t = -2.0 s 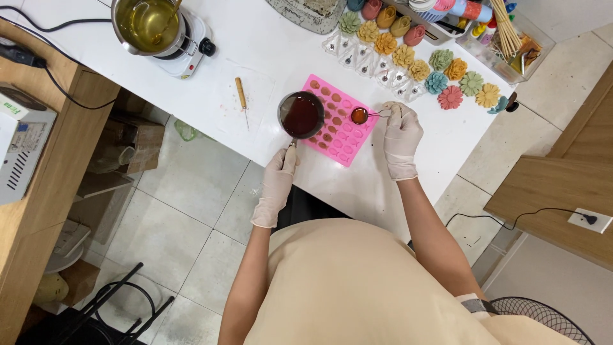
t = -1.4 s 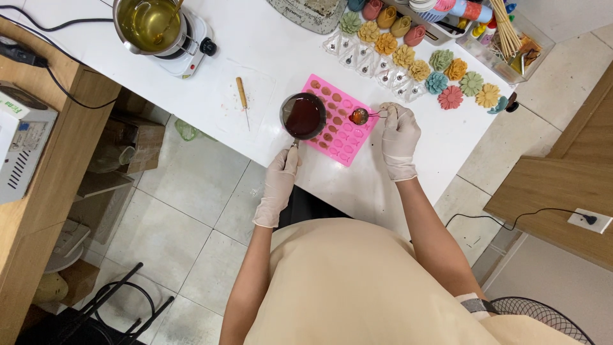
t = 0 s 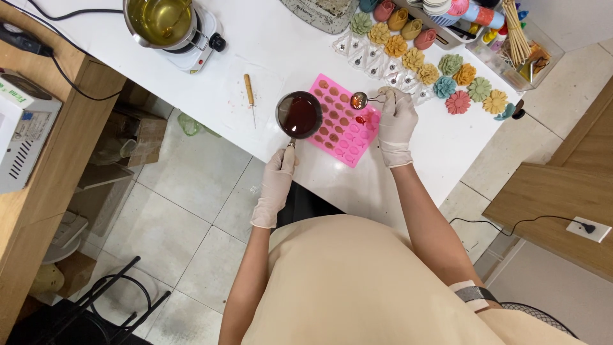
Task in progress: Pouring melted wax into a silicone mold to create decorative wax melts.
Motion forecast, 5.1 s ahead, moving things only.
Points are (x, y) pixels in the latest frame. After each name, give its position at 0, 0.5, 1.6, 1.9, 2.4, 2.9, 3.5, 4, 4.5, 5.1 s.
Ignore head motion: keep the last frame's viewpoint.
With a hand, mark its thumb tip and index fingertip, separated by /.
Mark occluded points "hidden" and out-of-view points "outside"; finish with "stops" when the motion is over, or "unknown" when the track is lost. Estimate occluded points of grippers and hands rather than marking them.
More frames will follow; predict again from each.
small metal pan of dark red wax: (299, 115) (300, 115) (323, 119) (323, 117) (305, 119) (296, 120) (292, 121) (277, 126) (272, 126) (273, 128)
small metal measuring spoon: (361, 100) (365, 98) (327, 120) (335, 118) (360, 109) (361, 103) (353, 100) (324, 87) stops
left hand: (291, 150)/(296, 165) (292, 149)/(297, 164) (310, 152)/(313, 162) (309, 150)/(311, 159) (294, 151)/(297, 163) (288, 152)/(293, 162) (285, 153)/(290, 165) (272, 161)/(279, 167) stops
right hand: (390, 94)/(384, 92) (386, 98)/(382, 93) (352, 117)/(348, 112) (377, 110)/(367, 109) (397, 104)/(387, 102) (389, 98)/(383, 96) (386, 93)/(379, 91) (352, 76)/(347, 74) (341, 74)/(338, 70) (352, 72)/(346, 69)

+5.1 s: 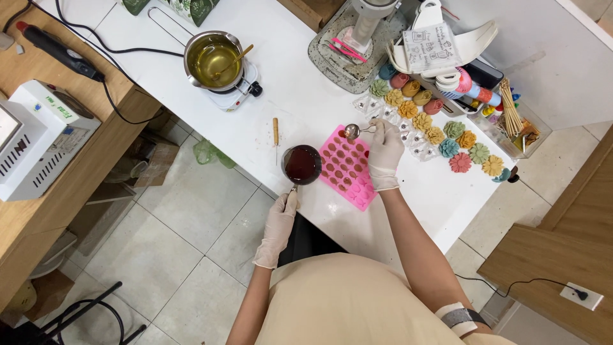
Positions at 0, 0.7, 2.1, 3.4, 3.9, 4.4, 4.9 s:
small metal pan of dark red wax: (302, 165) (361, 187) (380, 213) (332, 191) (334, 190) (335, 190) (351, 195)
small metal measuring spoon: (354, 131) (370, 188) (393, 214) (404, 176) (407, 175) (401, 174) (403, 190)
left hand: (295, 195)/(300, 203) (346, 215)/(343, 223) (363, 238)/(359, 247) (321, 222)/(322, 233) (322, 220)/(323, 232) (324, 220)/(325, 230) (337, 221)/(335, 233)
right hand: (379, 125)/(374, 122) (394, 193)/(390, 188) (431, 215)/(424, 215) (438, 176)/(430, 174) (430, 174)/(425, 172) (410, 178)/(409, 174) (444, 193)/(435, 189)

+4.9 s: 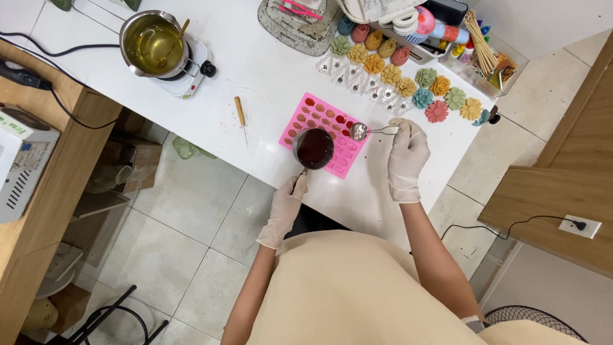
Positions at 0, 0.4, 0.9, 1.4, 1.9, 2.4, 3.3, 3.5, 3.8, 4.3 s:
small metal pan of dark red wax: (313, 149) (334, 154) (335, 156) (321, 154) (296, 150) (287, 149) (286, 151) (286, 150) (288, 149) (299, 150)
small metal measuring spoon: (361, 131) (345, 152) (345, 158) (345, 153) (350, 147) (350, 139) (345, 144) (343, 144) (340, 143) (346, 140)
left hand: (303, 178)/(305, 190) (320, 184)/(319, 191) (322, 187)/(322, 194) (309, 183)/(308, 195) (288, 181)/(293, 186) (281, 181)/(287, 181) (281, 181)/(287, 187) (281, 181)/(287, 188) (282, 181)/(288, 186) (291, 180)/(294, 192)
right hand: (402, 125)/(393, 123) (363, 159)/(359, 153) (378, 152)/(371, 150) (382, 145)/(372, 145) (385, 137)/(374, 138) (379, 131)/(371, 132) (363, 135)/(360, 133) (357, 138)/(353, 135) (349, 144)/(347, 139) (366, 137)/(361, 135)

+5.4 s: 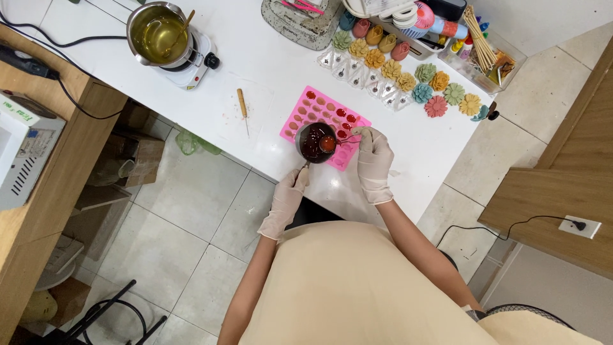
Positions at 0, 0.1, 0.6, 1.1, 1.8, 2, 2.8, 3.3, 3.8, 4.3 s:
small metal pan of dark red wax: (315, 142) (313, 142) (298, 140) (296, 141) (293, 140) (294, 140) (295, 140) (312, 145) (309, 145) (302, 144)
small metal measuring spoon: (330, 144) (333, 143) (338, 146) (338, 148) (339, 150) (337, 152) (331, 147) (318, 143) (320, 147) (337, 152)
left hand: (306, 172)/(307, 183) (303, 172)/(305, 184) (292, 170)/(295, 181) (290, 170)/(293, 182) (288, 170)/(293, 178) (288, 170)/(293, 179) (289, 169)/(293, 182) (303, 175)/(305, 179) (301, 175)/(302, 183) (294, 174)/(296, 180)
right hand: (364, 132)/(356, 132) (367, 132)/(359, 132) (369, 135)/(363, 135) (362, 138)/(357, 136) (359, 139)/(356, 137) (355, 141)/(351, 139) (341, 153)/(339, 148) (333, 140)/(329, 136) (353, 132)/(346, 132) (369, 141)/(362, 141)

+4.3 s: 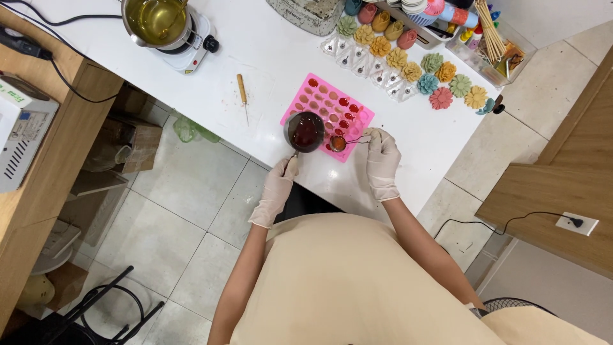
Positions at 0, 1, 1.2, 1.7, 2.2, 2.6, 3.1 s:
small metal pan of dark red wax: (305, 132) (301, 128) (302, 128) (304, 128) (312, 131) (320, 132) (318, 132)
small metal measuring spoon: (340, 143) (349, 146) (353, 149) (347, 146) (342, 133) (324, 133) (336, 133)
left hand: (295, 163)/(297, 169) (293, 158)/(297, 167) (293, 158)/(298, 166) (295, 158)/(296, 171) (301, 161)/(302, 172) (308, 163)/(308, 171) (307, 162)/(306, 170)
right hand: (374, 133)/(367, 133) (378, 137)/(372, 135) (377, 141)/(372, 139) (356, 152)/(355, 147) (371, 129)/(366, 125) (346, 124)/(342, 121) (376, 121)/(365, 122)

